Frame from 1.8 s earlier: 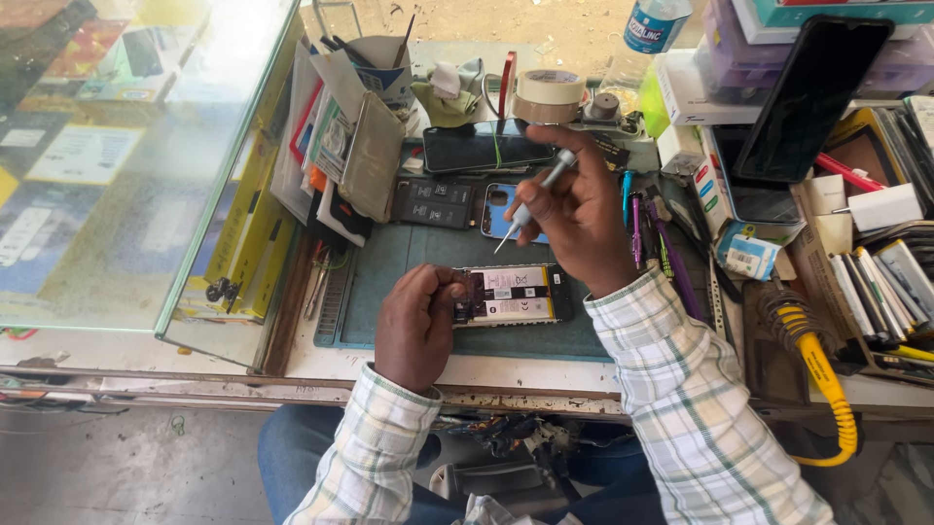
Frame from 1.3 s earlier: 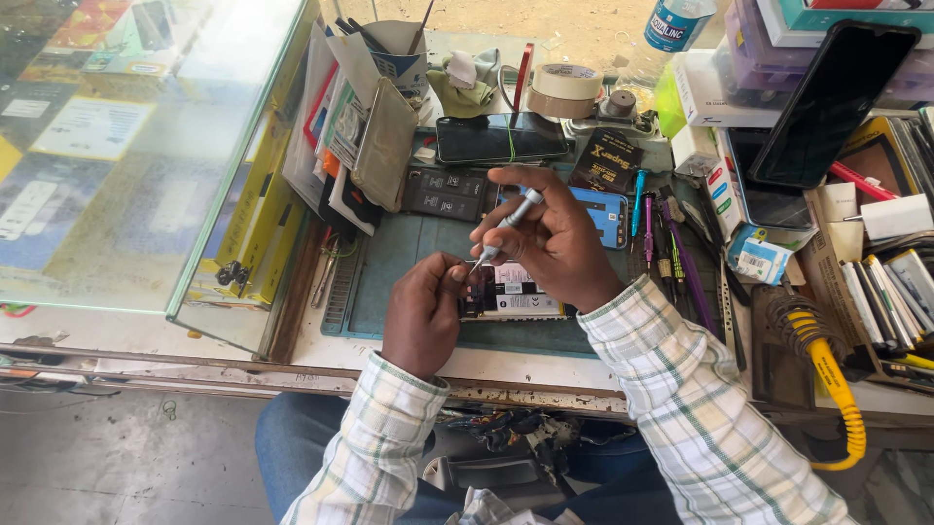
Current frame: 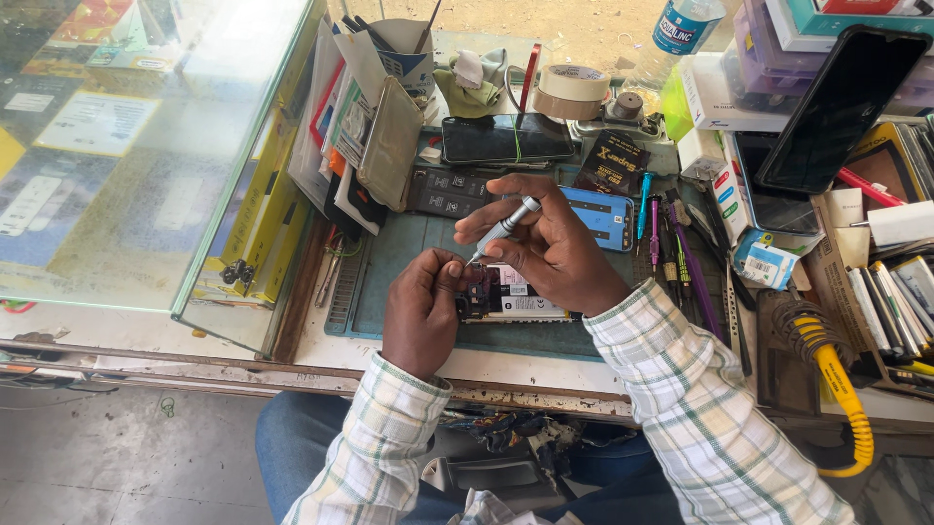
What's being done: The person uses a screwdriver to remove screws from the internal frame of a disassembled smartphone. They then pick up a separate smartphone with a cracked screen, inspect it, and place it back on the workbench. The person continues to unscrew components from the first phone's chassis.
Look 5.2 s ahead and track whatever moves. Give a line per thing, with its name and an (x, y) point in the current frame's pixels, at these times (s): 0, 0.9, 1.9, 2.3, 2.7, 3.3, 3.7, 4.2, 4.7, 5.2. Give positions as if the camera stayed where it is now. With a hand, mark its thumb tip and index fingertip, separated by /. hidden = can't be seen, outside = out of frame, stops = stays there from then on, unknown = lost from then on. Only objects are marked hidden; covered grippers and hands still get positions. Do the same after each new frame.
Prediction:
silver-grey precision screwdriver: (504, 229) (488, 228) (454, 241) (459, 242) (461, 239) (461, 237) (458, 242) (486, 219) (599, 238) (664, 234)
left hand: (455, 261)/(463, 274) (443, 306)/(426, 295) (450, 314)/(428, 296) (450, 312)/(428, 297) (450, 314)/(431, 298) (452, 312)/(433, 296) (451, 313)/(432, 297) (450, 315)/(430, 299) (461, 321)/(439, 277) (454, 324)/(431, 277)
right hand: (491, 249)/(493, 187) (467, 248)/(472, 194) (443, 263)/(432, 209) (441, 266)/(440, 212) (446, 261)/(439, 206) (444, 264)/(436, 211) (441, 267)/(431, 209) (466, 243)/(466, 171) (583, 257)/(572, 223) (647, 212)/(658, 197)

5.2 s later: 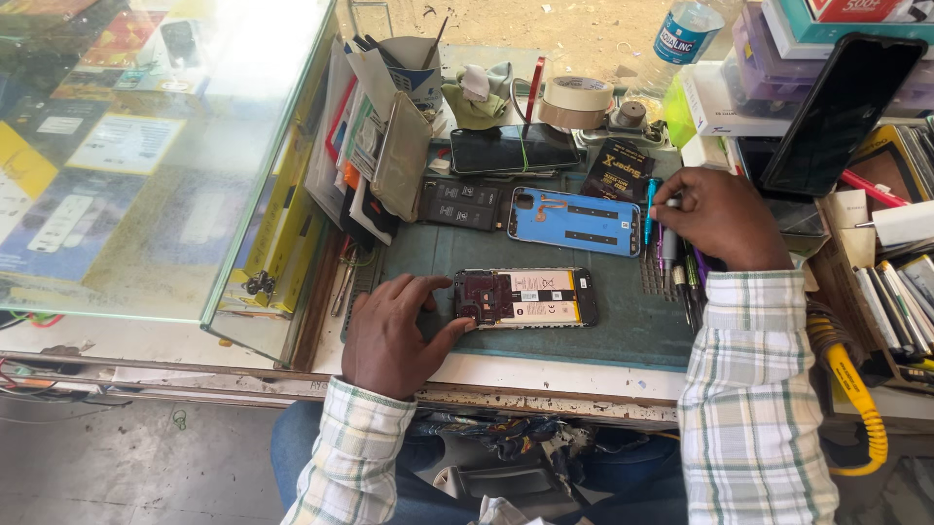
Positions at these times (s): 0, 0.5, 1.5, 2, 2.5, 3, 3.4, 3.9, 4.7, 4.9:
opened smartphone with cracked screen: (524, 298) (524, 298) (534, 240) (500, 248) (507, 247) (513, 250) (511, 251) (511, 252) (519, 247) (521, 246)
left hand: (470, 328)/(446, 284) (474, 342)/(441, 250) (541, 307)/(483, 186) (545, 291)/(475, 202) (555, 302)/(472, 203) (561, 303)/(483, 196) stops
right hand: (652, 217)/(663, 202) (568, 220)/(577, 212) (546, 269)/(532, 205) (537, 254)/(521, 231) (541, 249)/(534, 241) (551, 255)/(543, 245) (552, 258)/(542, 247) stops

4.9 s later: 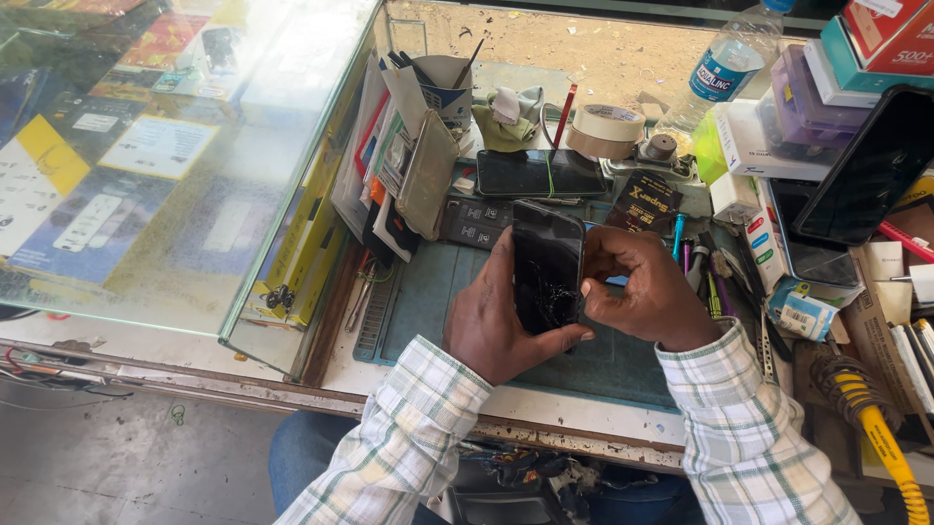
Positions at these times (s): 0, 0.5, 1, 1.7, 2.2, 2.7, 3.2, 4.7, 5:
opened smartphone with cracked screen: (549, 271) (548, 272) (548, 271) (554, 268) (591, 235) (579, 241) stops
left hand: (586, 338)/(512, 223) (582, 337)/(516, 222) (583, 336)/(522, 220) (587, 333)/(524, 217) (604, 288)/(575, 185) (598, 275)/(563, 191) (597, 275)/(582, 197) (585, 294)/(574, 185) (585, 295)/(575, 181)
right hand: (584, 288)/(569, 270) (583, 290)/(569, 271) (583, 289)/(576, 282) (591, 285)/(589, 281) (612, 263)/(601, 256) (604, 262)/(596, 261) (602, 260)/(599, 196) (596, 284)/(592, 184) (595, 284)/(591, 184)

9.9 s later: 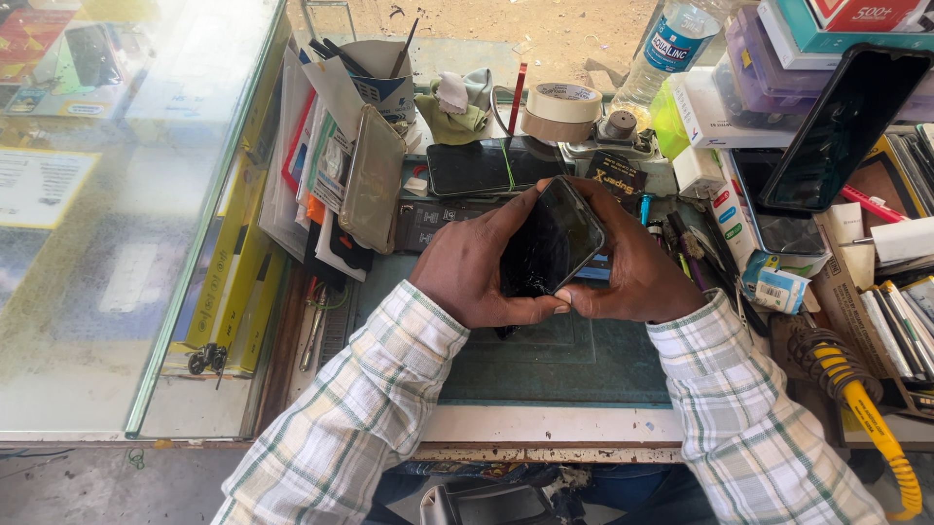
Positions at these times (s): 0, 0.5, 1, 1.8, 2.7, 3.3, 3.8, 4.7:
opened smartphone with cracked screen: (549, 248) (548, 248) (547, 242) (543, 226) (538, 229) (538, 228) (533, 230) (541, 239)
left hand: (554, 306)/(529, 187) (554, 308)/(528, 188) (563, 337)/(531, 174) (518, 247)/(510, 153) (488, 224)/(510, 144) (546, 251)/(509, 144) (550, 283)/(509, 146) (550, 290)/(523, 154)
right hand: (565, 297)/(551, 184) (564, 297)/(554, 181) (575, 289)/(563, 175) (576, 241)/(559, 193) (574, 242)/(558, 194) (573, 246)/(558, 194) (562, 261)/(549, 191) (562, 269)/(554, 177)

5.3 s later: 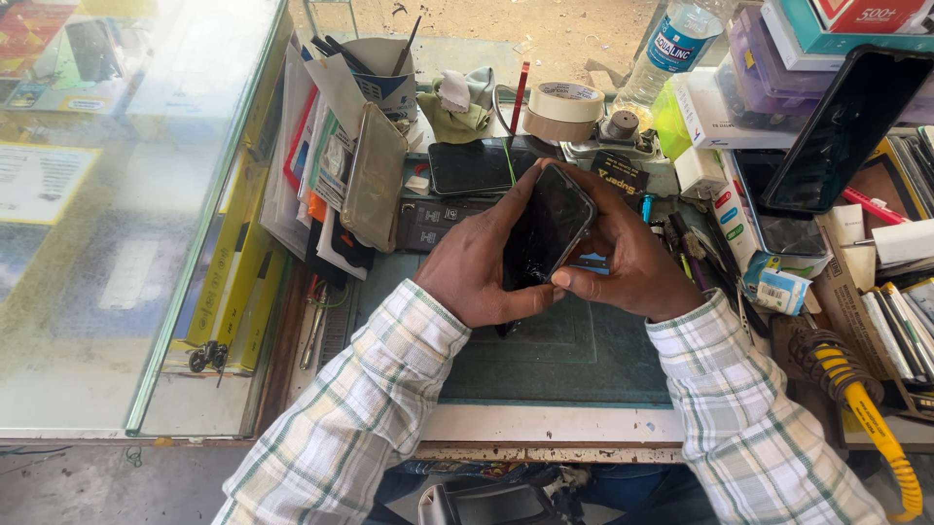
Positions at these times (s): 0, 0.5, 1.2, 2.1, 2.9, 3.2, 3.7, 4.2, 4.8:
opened smartphone with cracked screen: (544, 239) (541, 242) (547, 241) (549, 228) (501, 219) (503, 214) (525, 265) (517, 322) (512, 322)
left hand: (548, 293)/(534, 155) (553, 294)/(531, 154) (552, 297)/(535, 159) (540, 290)/(528, 151) (515, 235)/(517, 162) (519, 244)/(520, 157) (384, 204)/(477, 121) (483, 200)/(471, 190) (497, 220)/(488, 209)
right hand: (561, 279)/(562, 168) (563, 278)/(555, 170) (563, 280)/(559, 166) (558, 276)/(560, 177) (584, 227)/(571, 176) (567, 260)/(541, 219) (552, 329)/(526, 242) (557, 368)/(527, 284) (548, 375)/(520, 286)

